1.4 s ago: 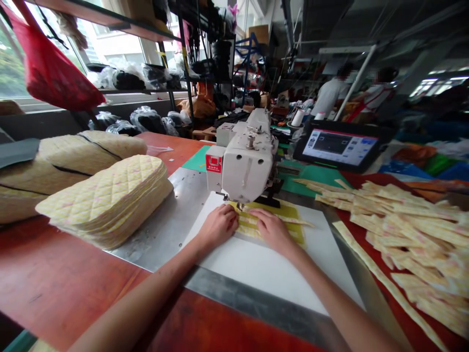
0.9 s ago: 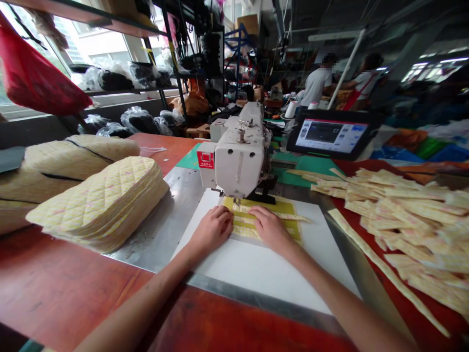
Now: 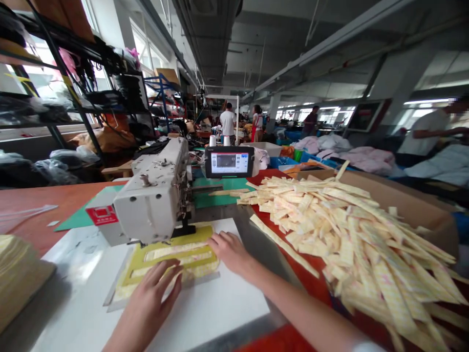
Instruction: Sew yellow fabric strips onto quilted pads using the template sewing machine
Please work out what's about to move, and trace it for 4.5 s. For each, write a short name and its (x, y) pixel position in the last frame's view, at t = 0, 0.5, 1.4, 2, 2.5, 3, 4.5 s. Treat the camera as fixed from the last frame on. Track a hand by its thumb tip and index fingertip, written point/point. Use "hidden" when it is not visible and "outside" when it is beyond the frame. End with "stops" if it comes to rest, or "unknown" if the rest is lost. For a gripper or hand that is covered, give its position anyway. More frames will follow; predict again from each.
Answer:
yellow quilted pad: (170, 264) (116, 280) (116, 280) (116, 280) (116, 280) (116, 280) (133, 268)
yellow fabric strip: (187, 248) (137, 260) (140, 259) (141, 257) (144, 258) (136, 256) (131, 255)
left hand: (181, 277)/(187, 268) (161, 258)/(162, 256) (156, 259)/(155, 261) (159, 258)/(155, 257) (172, 263)/(174, 261) (172, 258)/(174, 257) (165, 253)/(172, 252)
right hand: (216, 246)/(210, 247) (161, 256)/(166, 254) (162, 258)/(164, 255) (163, 253)/(166, 256) (177, 259)/(176, 250) (201, 248)/(196, 251) (198, 248)/(196, 254)

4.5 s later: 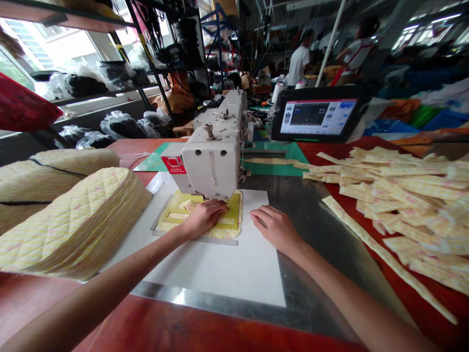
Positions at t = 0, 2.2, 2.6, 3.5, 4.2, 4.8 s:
yellow quilted pad: (196, 215) hidden (188, 213) (186, 217) (192, 218) (188, 214)

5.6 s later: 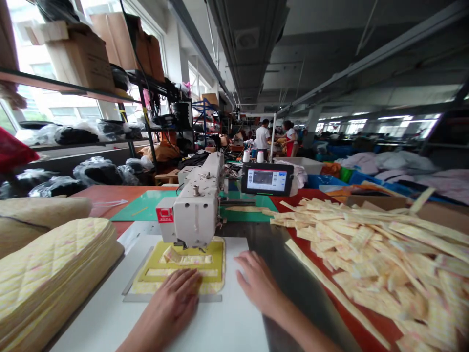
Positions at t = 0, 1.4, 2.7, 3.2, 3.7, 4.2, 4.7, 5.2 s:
yellow quilted pad: (180, 269) (232, 287) hidden hidden hidden hidden hidden hidden
yellow fabric strip: (185, 258) (230, 260) hidden hidden hidden hidden hidden hidden
yellow quilted pad: (44, 256) (44, 256) (44, 256) (22, 268) (105, 280) outside (228, 279) (227, 269)
left hand: (194, 295)/(205, 277) (215, 310)/(212, 319) unknown
right hand: (238, 272)/(232, 265) (289, 283)/(284, 284) unknown

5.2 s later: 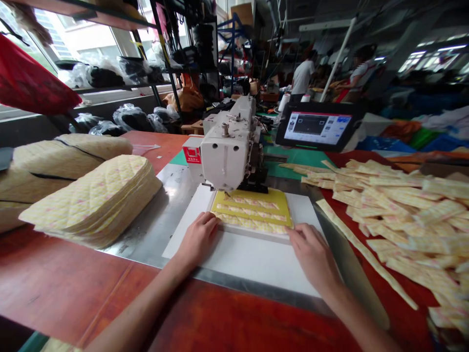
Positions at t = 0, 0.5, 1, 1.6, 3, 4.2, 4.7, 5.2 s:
yellow quilted pad: (251, 213) (251, 213) (247, 212) (247, 212) (247, 212) (247, 212) (239, 216) (240, 216)
yellow fabric strip: (363, 249) (363, 249) (358, 248) (291, 279) (273, 305) (264, 206) stops
left hand: (218, 224)/(223, 225) (216, 226)/(218, 224) (216, 227)/(216, 226) (250, 230)/(249, 235) (269, 248)/(261, 243) (221, 230)/(225, 233) (225, 211)/(231, 206) (226, 215)/(225, 215)
right hand: (293, 236)/(285, 229) (291, 239)/(284, 231) (325, 222)/(319, 218) (277, 238)/(275, 245) (270, 244)/(268, 243) (236, 203)/(231, 209) (237, 210)/(223, 206) (242, 212)/(229, 204)

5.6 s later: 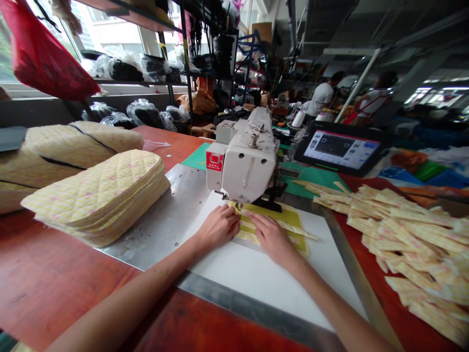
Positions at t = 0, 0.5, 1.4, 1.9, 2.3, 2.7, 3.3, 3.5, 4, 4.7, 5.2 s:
yellow quilted pad: (256, 231) (254, 228) (265, 236) (214, 213) stops
yellow fabric strip: (278, 224) (274, 222) (271, 223) (230, 212) (221, 211) (222, 212) (223, 210) (222, 211) (221, 205) (218, 202) (218, 203)
left hand: (239, 222)/(240, 223) (231, 218)/(231, 222) (246, 244)/(250, 244) (245, 236)/(259, 233) (237, 223)/(238, 222) (239, 223)/(235, 224) (242, 226)/(237, 219) (242, 226)/(237, 226) (243, 231)/(247, 231) (241, 223)/(239, 223) (240, 223)/(238, 221)
right hand: (259, 227)/(245, 215) (254, 224)/(245, 214) (302, 234)/(288, 227) (259, 230)/(248, 227) (240, 225)/(239, 224) (241, 225)/(241, 222) (245, 224)/(241, 226) (244, 224)/(241, 228) (262, 221)/(259, 219) (259, 223)/(257, 222) (254, 230)/(249, 222)

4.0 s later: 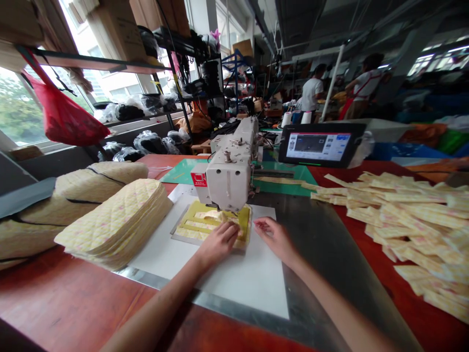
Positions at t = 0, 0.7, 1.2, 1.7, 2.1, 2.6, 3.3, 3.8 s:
left hand: (239, 238)/(243, 237) (238, 230)/(237, 231) (237, 230)/(236, 229) (235, 230)/(239, 229) (225, 223)/(236, 224) (225, 226)/(238, 226) (228, 226)/(236, 223) (222, 222)/(230, 221)
right hand: (255, 226)/(254, 224) (253, 228)/(253, 227) (250, 235)/(245, 229) (245, 231)/(238, 223) (243, 227)/(236, 220) (243, 230)/(238, 228) (251, 229)/(242, 224) (246, 230)/(237, 226)

